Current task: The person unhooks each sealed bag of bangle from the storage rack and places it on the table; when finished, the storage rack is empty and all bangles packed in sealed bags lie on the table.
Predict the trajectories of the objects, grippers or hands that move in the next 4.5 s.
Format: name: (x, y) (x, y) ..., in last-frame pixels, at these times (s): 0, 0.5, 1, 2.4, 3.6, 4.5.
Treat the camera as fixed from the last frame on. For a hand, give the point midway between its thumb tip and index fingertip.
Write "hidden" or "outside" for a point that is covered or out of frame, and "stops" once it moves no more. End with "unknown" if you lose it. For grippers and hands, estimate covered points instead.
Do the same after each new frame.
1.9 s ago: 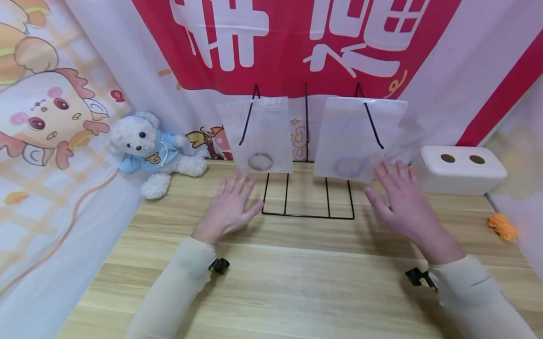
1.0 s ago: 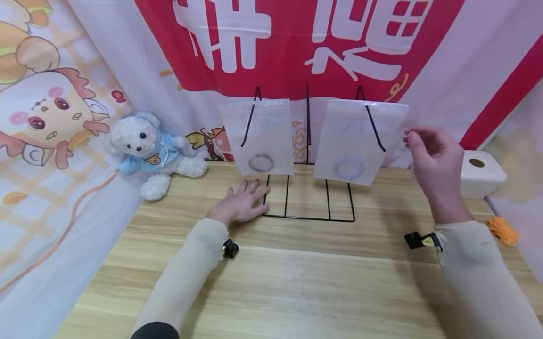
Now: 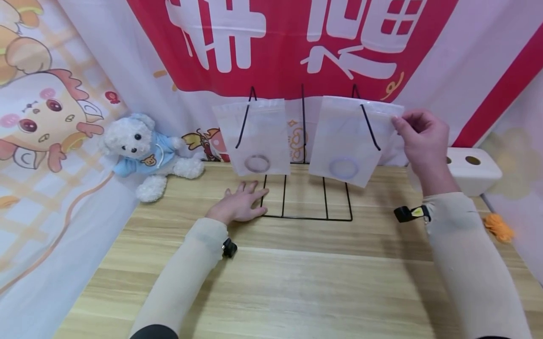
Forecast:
sealed bag with lavender bangle: (351, 141) (355, 141) (357, 144) (359, 164) (364, 181) (373, 195)
right hand: (391, 115) (393, 113) (394, 114) (404, 129) (415, 149) (432, 166)

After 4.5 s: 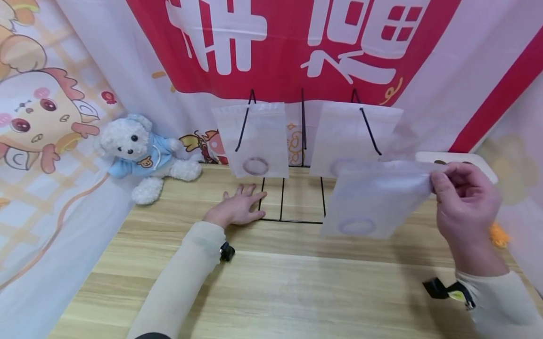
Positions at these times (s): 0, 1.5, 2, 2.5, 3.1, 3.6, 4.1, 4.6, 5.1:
sealed bag with lavender bangle: (373, 200) (435, 241) (444, 257) (447, 264) (448, 270) (458, 272) (458, 274) (445, 274) (445, 274)
right hand: (432, 171) (465, 192) (466, 208) (468, 218) (461, 225) (466, 226) (470, 225) (469, 208) (450, 181)

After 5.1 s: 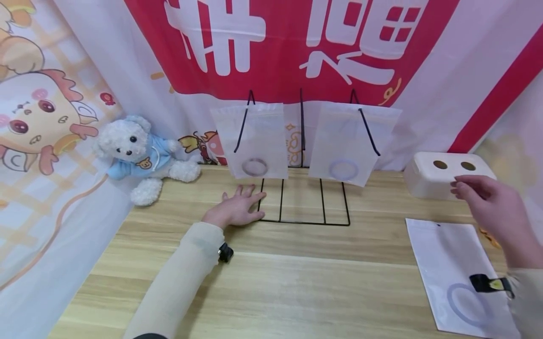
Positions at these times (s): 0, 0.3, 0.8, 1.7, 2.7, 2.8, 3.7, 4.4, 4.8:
sealed bag with lavender bangle: (350, 144) (350, 144) (350, 144) (351, 145) (354, 142) (355, 143) (359, 149) (359, 158) (360, 168)
right hand: (449, 181) (437, 163) (412, 136) (389, 118) (391, 117) (393, 117) (399, 116) (399, 126) (402, 136)

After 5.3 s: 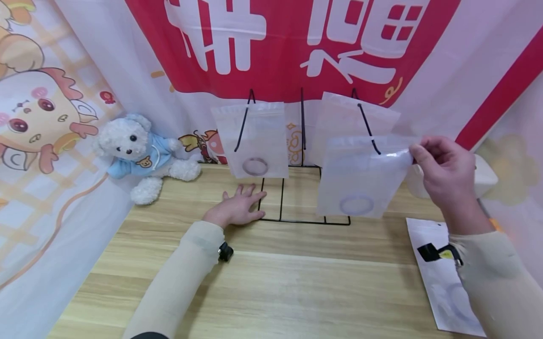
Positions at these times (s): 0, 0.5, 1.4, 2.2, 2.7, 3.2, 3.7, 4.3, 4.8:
sealed bag with lavender bangle: (363, 177) (368, 185) (385, 210) (379, 231) (382, 253) (382, 262) (385, 265) stops
right hand: (406, 145) (413, 154) (435, 181) (412, 188) (400, 203) (397, 214) (396, 219) (395, 216) (394, 191)

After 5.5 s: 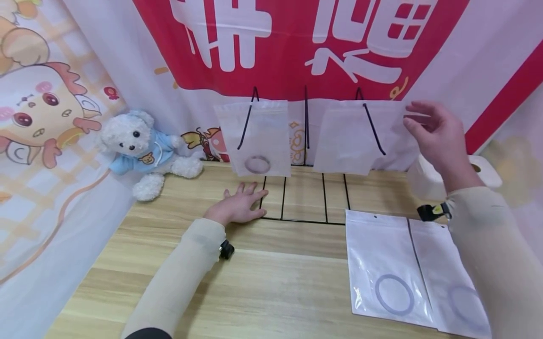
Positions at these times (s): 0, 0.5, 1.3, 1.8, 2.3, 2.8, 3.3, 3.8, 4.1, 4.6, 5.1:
sealed bag with pale white bangle: (353, 137) (355, 139) (361, 144) (362, 155) (365, 167) (368, 179) (373, 191) (363, 202) (346, 212) (316, 221) (310, 237)
right hand: (401, 111) (389, 106) (395, 108) (401, 122) (410, 133) (416, 147) (423, 158) (413, 173) (393, 186) (349, 186) (332, 198)

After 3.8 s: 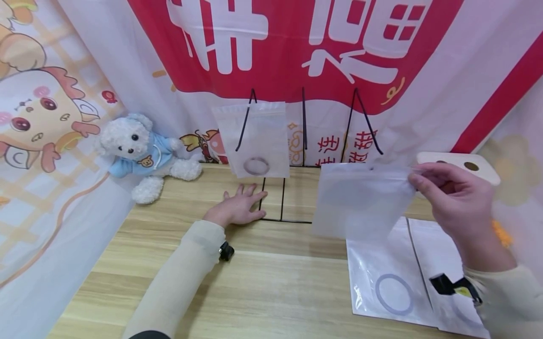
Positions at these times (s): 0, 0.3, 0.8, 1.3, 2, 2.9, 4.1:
sealed bag with pale white bangle: (361, 202) (344, 212) (314, 221) (310, 237) (310, 254) stops
right hand: (410, 173) (391, 186) (347, 186) (331, 198) (330, 208) (333, 201) (339, 188)

